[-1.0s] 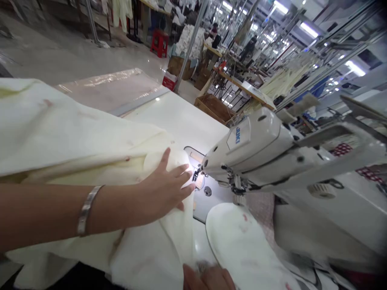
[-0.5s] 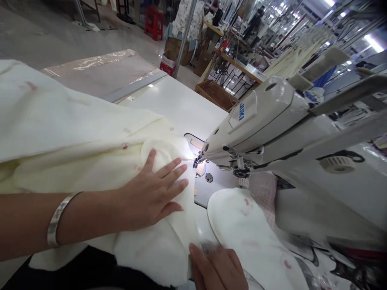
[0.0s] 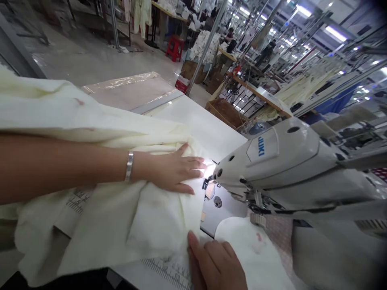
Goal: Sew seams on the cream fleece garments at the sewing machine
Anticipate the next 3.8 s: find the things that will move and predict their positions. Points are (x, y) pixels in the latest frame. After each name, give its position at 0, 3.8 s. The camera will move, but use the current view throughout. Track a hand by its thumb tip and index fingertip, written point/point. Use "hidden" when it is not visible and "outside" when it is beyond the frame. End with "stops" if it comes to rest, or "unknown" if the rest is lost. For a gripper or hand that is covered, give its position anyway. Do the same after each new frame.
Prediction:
large cream fleece garment: (130, 193) (86, 229)
left hand: (193, 193)/(203, 180) (186, 171)/(185, 175)

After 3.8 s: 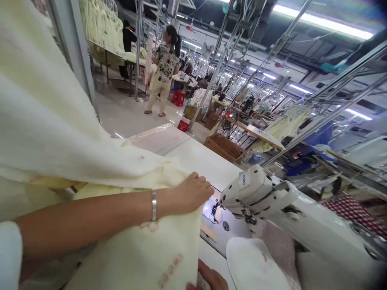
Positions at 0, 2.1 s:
large cream fleece garment: (139, 238) (170, 187)
left hand: (202, 196)/(201, 199) (207, 244)/(216, 230)

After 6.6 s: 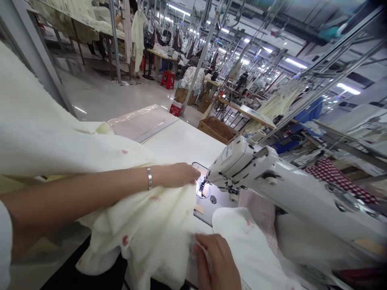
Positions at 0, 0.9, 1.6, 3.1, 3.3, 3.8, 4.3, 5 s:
large cream fleece garment: (145, 211) (138, 176) (135, 180) (149, 174) (149, 174) (151, 202) (157, 185) (154, 163)
left hand: (192, 182)/(190, 184) (185, 210)/(188, 204) (188, 231)/(195, 210) (192, 210)/(193, 208) (193, 208)/(190, 208) (197, 192)/(195, 193) (203, 171)/(203, 172) (190, 197)/(184, 201)
right hand: (198, 241)/(193, 232) (190, 224)/(187, 211) (206, 201)/(203, 196) (216, 196)/(213, 195) (198, 221)/(194, 215) (197, 217)/(191, 211) (204, 209)/(199, 203) (196, 203)/(192, 201)

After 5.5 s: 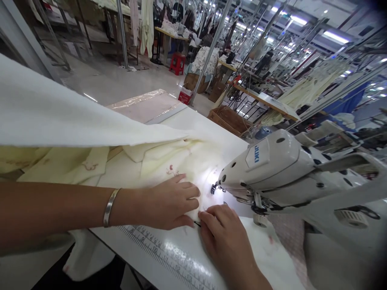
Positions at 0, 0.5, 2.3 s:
left hand: (194, 218)/(190, 211) (201, 203)/(203, 197) unknown
right hand: (206, 218)/(200, 218) (206, 214)/(204, 208) (224, 209)/(223, 200)

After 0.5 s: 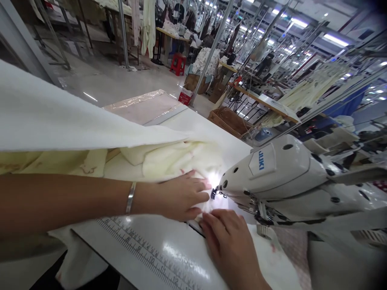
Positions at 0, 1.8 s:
right hand: (206, 220)/(204, 215) (225, 216)/(224, 206)

